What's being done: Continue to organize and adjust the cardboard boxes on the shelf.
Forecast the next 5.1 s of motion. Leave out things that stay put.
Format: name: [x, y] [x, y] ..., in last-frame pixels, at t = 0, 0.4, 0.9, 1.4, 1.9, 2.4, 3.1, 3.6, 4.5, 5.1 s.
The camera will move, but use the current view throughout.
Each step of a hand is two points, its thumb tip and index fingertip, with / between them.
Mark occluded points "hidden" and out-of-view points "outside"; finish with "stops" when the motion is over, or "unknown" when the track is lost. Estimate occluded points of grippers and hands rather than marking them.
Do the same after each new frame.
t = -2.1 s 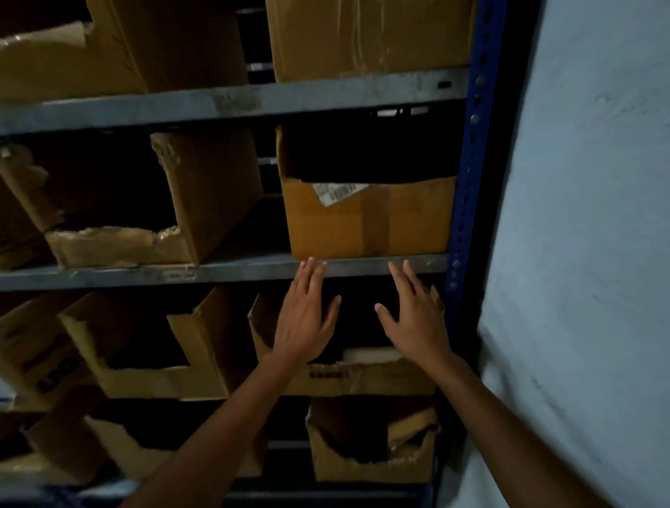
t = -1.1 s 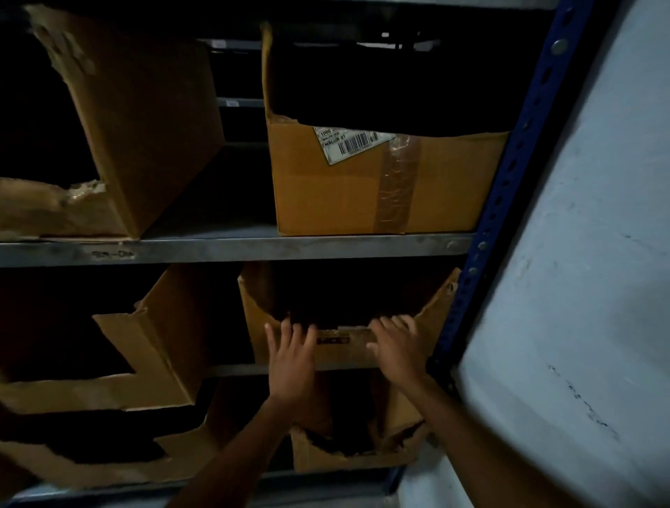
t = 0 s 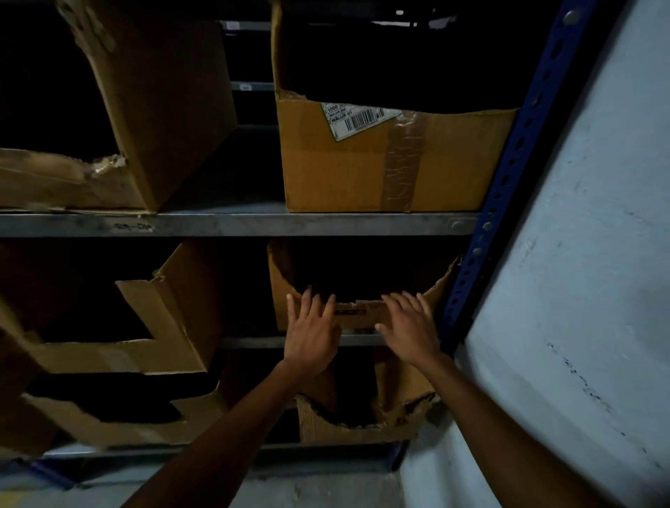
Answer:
narrow cardboard box with rectangular cutout: [115, 309] [115, 309] [115, 309] [115, 309] [115, 309] [115, 309] [139, 288] [142, 297] [144, 294] [150, 294]
left hand: [338, 325]/[330, 295] [338, 331]/[331, 292] [277, 367]/[262, 311] [118, 474]/[81, 404] [25, 427]/outside [26, 386]/[30, 344] [90, 314]/[104, 287] [85, 334]/[93, 315] [86, 335]/[95, 313] outside
right hand: [376, 321]/[384, 293] [366, 333]/[390, 290] [304, 380]/[342, 311] [198, 501]/[248, 398] [91, 447]/[129, 367] [51, 394]/[75, 352] [148, 306]/[152, 292] [150, 339]/[145, 320] [136, 338]/[138, 310] [14, 338]/[42, 281]

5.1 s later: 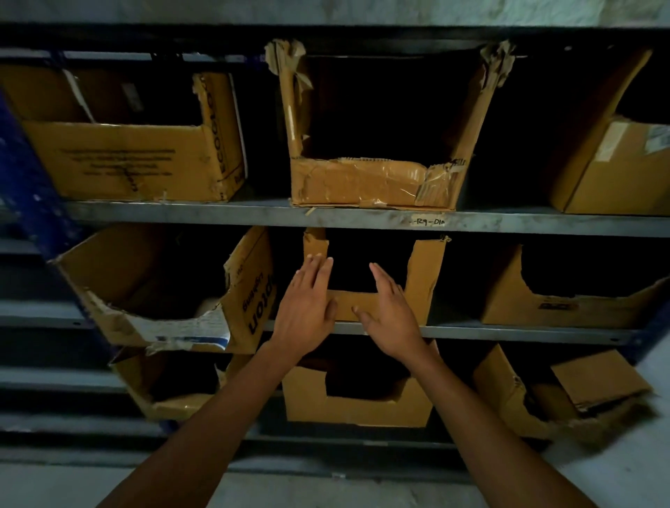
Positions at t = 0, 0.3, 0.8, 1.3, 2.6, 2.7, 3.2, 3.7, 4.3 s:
cardboard box with white and blue label: [167, 291] [167, 291] [167, 291] [167, 291] [185, 274] [189, 270] [188, 277] [187, 276] [194, 276]
left hand: [333, 296]/[326, 258] [301, 303]/[290, 261] [209, 378]/[195, 323] [111, 396]/[93, 338] [153, 301]/[159, 289] [162, 297]/[169, 278] [152, 293]/[157, 285] [142, 292]/[147, 286] [128, 331]/[132, 300]
right hand: [355, 305]/[373, 262] [337, 315]/[367, 265] [291, 393]/[329, 327] [187, 406]/[226, 338] [205, 311]/[204, 302] [208, 302]/[208, 294] [204, 305]/[203, 297] [196, 302]/[197, 296] [147, 333]/[167, 298]

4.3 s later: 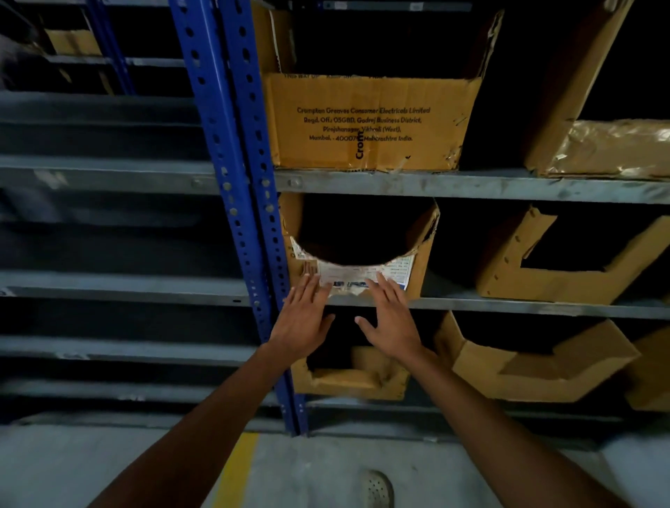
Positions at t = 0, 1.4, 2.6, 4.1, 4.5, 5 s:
small cardboard box with taped front: [351, 367] [353, 331] [345, 331] [334, 332] stops
wide cardboard box with notched front: [532, 361] [532, 361] [532, 361] [532, 361] [529, 363] [504, 359]
left hand: [332, 311]/[328, 279] [326, 357]/[334, 345] [332, 366]/[328, 345] [485, 400]/[481, 357] [573, 423]/[565, 386] [512, 411]/[513, 374]
right hand: [357, 314]/[368, 276] [363, 354]/[360, 349] [351, 361]/[349, 348] [528, 414]/[549, 381] [626, 423]/[631, 393] [558, 400]/[548, 362]

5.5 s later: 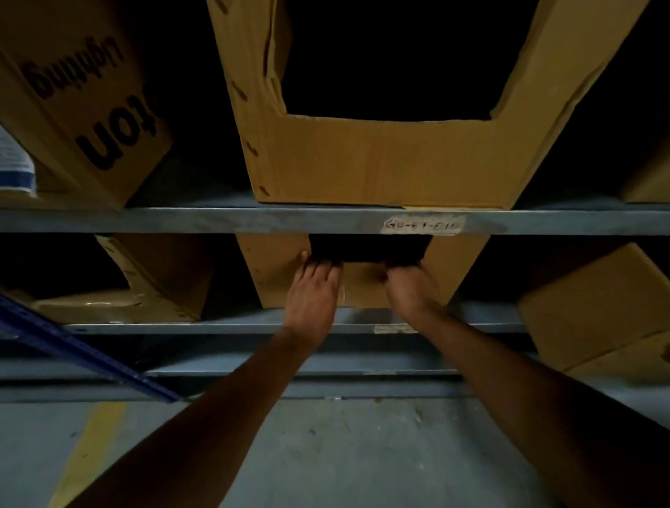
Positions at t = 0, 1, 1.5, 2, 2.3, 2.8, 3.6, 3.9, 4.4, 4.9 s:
torn cardboard box with folded flap: [599, 312] [599, 312] [599, 312] [599, 312] [599, 312] [599, 312] [599, 312] [599, 310] [519, 292] [530, 299]
left hand: [327, 289]/[340, 249] [328, 318]/[346, 276] [350, 321]/[343, 267] unknown
right hand: [390, 277]/[391, 274] [387, 301]/[384, 281] [390, 328]/[394, 273] unknown

